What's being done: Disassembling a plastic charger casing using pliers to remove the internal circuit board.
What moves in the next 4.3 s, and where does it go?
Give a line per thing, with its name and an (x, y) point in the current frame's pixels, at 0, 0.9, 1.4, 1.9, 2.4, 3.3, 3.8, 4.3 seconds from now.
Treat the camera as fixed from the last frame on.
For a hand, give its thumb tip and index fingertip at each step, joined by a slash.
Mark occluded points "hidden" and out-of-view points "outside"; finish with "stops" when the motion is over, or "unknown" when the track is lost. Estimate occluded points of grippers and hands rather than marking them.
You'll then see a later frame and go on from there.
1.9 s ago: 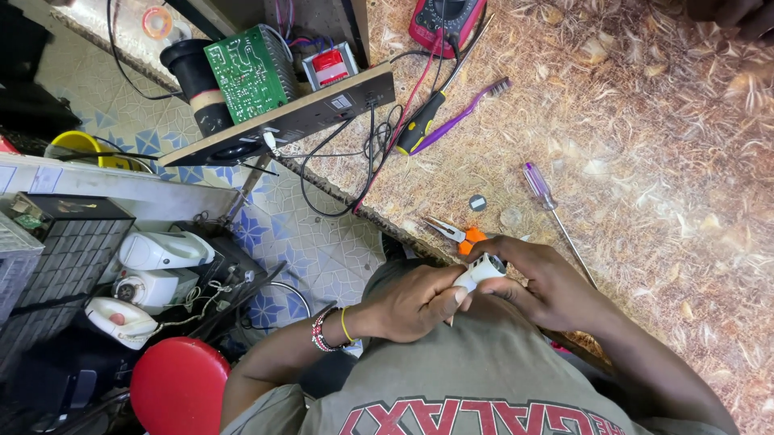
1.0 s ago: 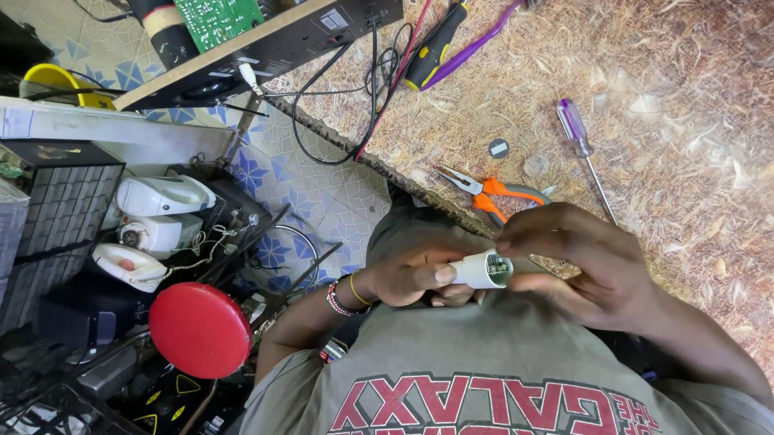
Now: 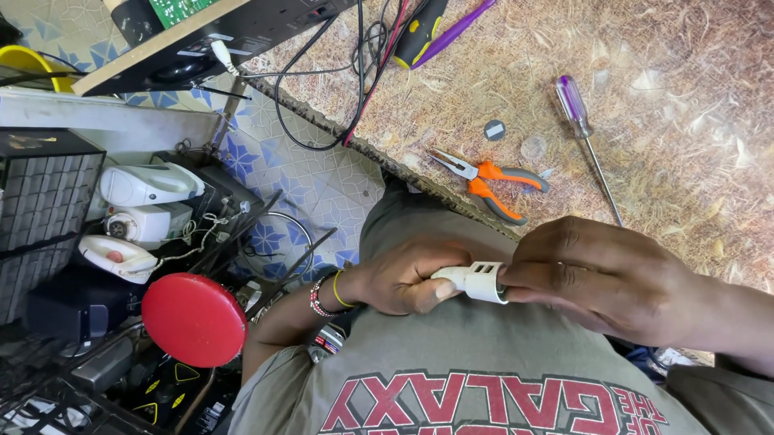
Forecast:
white plastic charger casing: (478, 282) (476, 281) (475, 273) (482, 266) (477, 277) (471, 281) (476, 256) (476, 222)
small green charger circuit board: hidden hidden hidden (504, 269) (490, 283) (481, 291) (487, 263) (497, 224)
left hand: (452, 285)/(447, 287) (448, 295)/(455, 278) (450, 290)/(449, 270) (456, 268)/(445, 249) (451, 275)/(453, 248) (450, 282)/(467, 245) (453, 255)/(459, 226) (457, 231)/(457, 205)
right hand: (516, 307)/(502, 277) (517, 303)/(505, 283) (521, 294)/(506, 276) (513, 278)/(467, 237) (521, 286)/(465, 241) (493, 302)/(472, 255) (491, 288)/(488, 241) (504, 236)/(502, 215)

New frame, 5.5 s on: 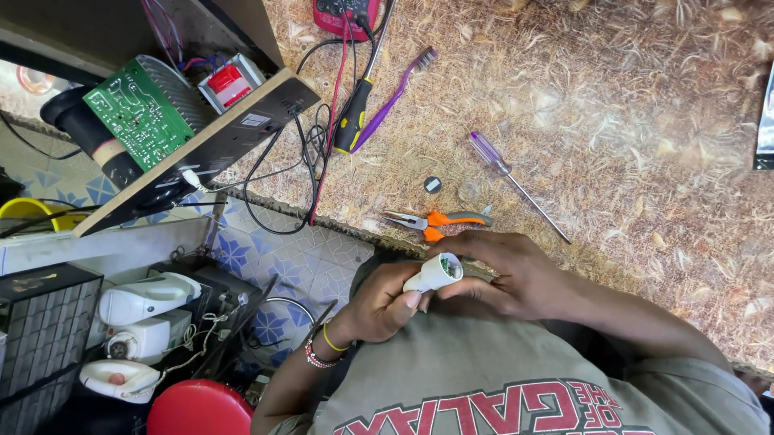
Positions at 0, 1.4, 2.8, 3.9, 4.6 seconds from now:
white plastic charger casing: (435, 273) (436, 307) (411, 278) (401, 263) (404, 259)
small green charger circuit board: (449, 266) (447, 305) (422, 288) hidden hidden
left hand: (419, 288)/(430, 305) (415, 314)/(430, 324) (385, 273)/(415, 255) (383, 264)/(396, 259) (386, 262)/(393, 258)
right hand: (443, 291)/(429, 248) (433, 333)/(423, 285) (407, 297)/(411, 259) (425, 286)/(422, 259) (427, 251)/(426, 243)

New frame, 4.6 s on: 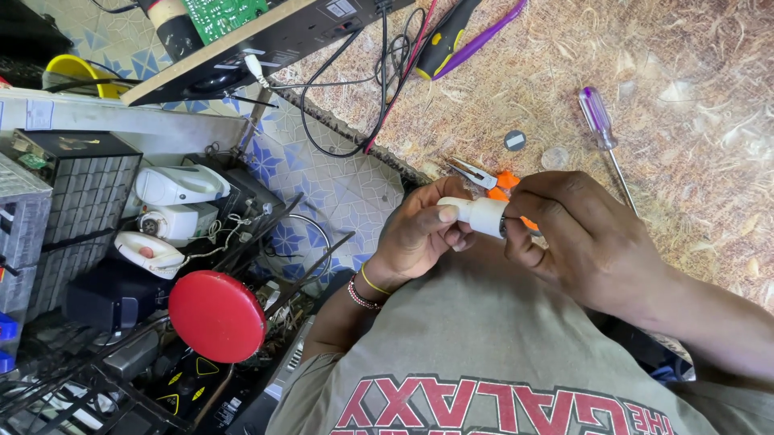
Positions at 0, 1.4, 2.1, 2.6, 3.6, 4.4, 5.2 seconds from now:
white plastic charger casing: (478, 215) (415, 150) (416, 174) (413, 177) (412, 168) (410, 167) (403, 170)
orange-handled needle-nose pliers: (501, 186) (517, 231) (506, 238) (506, 240) (501, 236) (499, 235) (485, 246)
left hand: (454, 213)/(459, 210) (387, 145)/(398, 139) (391, 163)/(405, 151) (387, 169)/(400, 155) (386, 162)/(402, 141) (384, 157)/(403, 143) (389, 155)/(458, 157)
right hand: (513, 213)/(515, 204) (514, 286)/(502, 256) (502, 263)/(484, 266) (502, 266)/(483, 265) (496, 259)/(477, 258) (495, 262)/(480, 257) (472, 273)/(471, 268)

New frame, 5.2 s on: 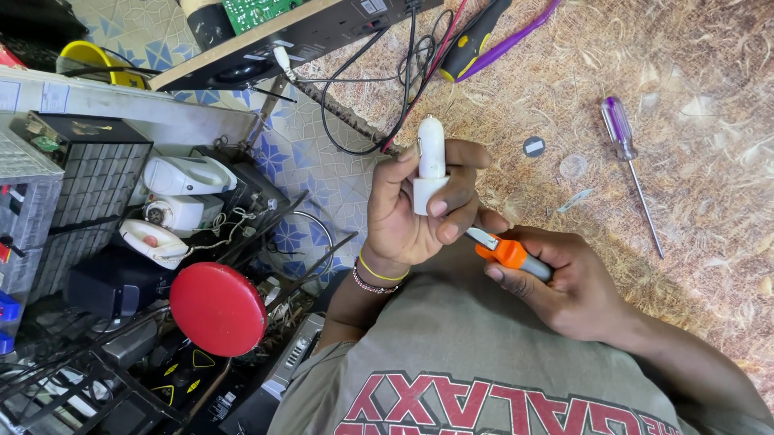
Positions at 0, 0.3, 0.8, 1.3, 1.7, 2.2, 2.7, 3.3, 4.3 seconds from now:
white plastic charger casing: (431, 169) (419, 163) (417, 90) (402, 95) (393, 100) (383, 109) (377, 116) (328, 113) (386, 155)
orange-handled needle-nose pliers: (504, 250) (501, 241) (479, 204) (470, 207) (464, 215) (467, 214) (459, 223) (529, 240) (536, 206)
left hand: (417, 153)/(487, 159) (405, 143)/(430, 167) (399, 57)/(430, 83) (379, 66)/(413, 85) (369, 70)/(405, 90) (358, 76)/(394, 98) (353, 85)/(388, 105) (306, 81)/(309, 79) (371, 131)/(402, 138)
right hand: (490, 276)/(489, 271) (490, 266)/(490, 271) (472, 218)/(463, 229) (462, 225)/(462, 244) (459, 230)/(451, 240) (459, 235)/(464, 244) (454, 242)/(452, 256) (524, 253)/(513, 269) (539, 217)/(526, 223)

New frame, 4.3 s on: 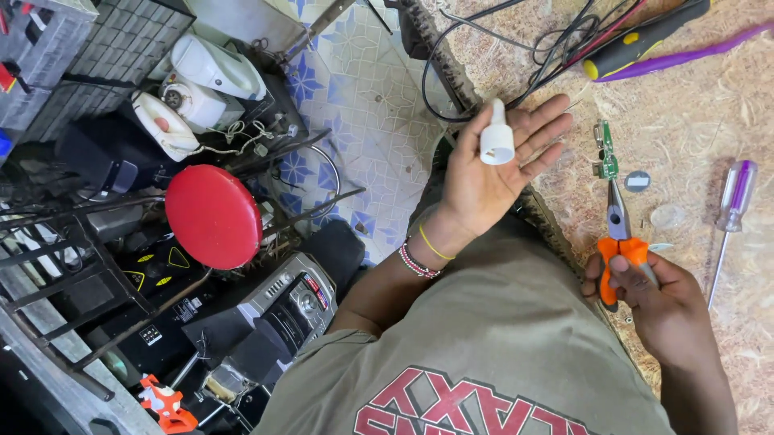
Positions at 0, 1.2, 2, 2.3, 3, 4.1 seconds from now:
white plastic charger casing: (497, 138) (563, 124) (588, 138) (587, 141) (566, 134) (630, 136)
orange-handled needle-nose pliers: (622, 248) (693, 258) (705, 251) (734, 270) stops
small green charger circuit board: (606, 151) (588, 151) (611, 174) (609, 176) (694, 147) (690, 140)
left hand: (491, 105)/(528, 127) (564, 90)/(581, 117) (585, 109)/(621, 130) (577, 109)/(619, 125) (556, 105)/(602, 120) (576, 108)/(603, 145)
right hand: (615, 258)/(594, 257) (660, 268)/(646, 273) (661, 249)/(678, 246) (597, 195)/(641, 176) (723, 157)/(715, 160) (616, 157)/(662, 134)

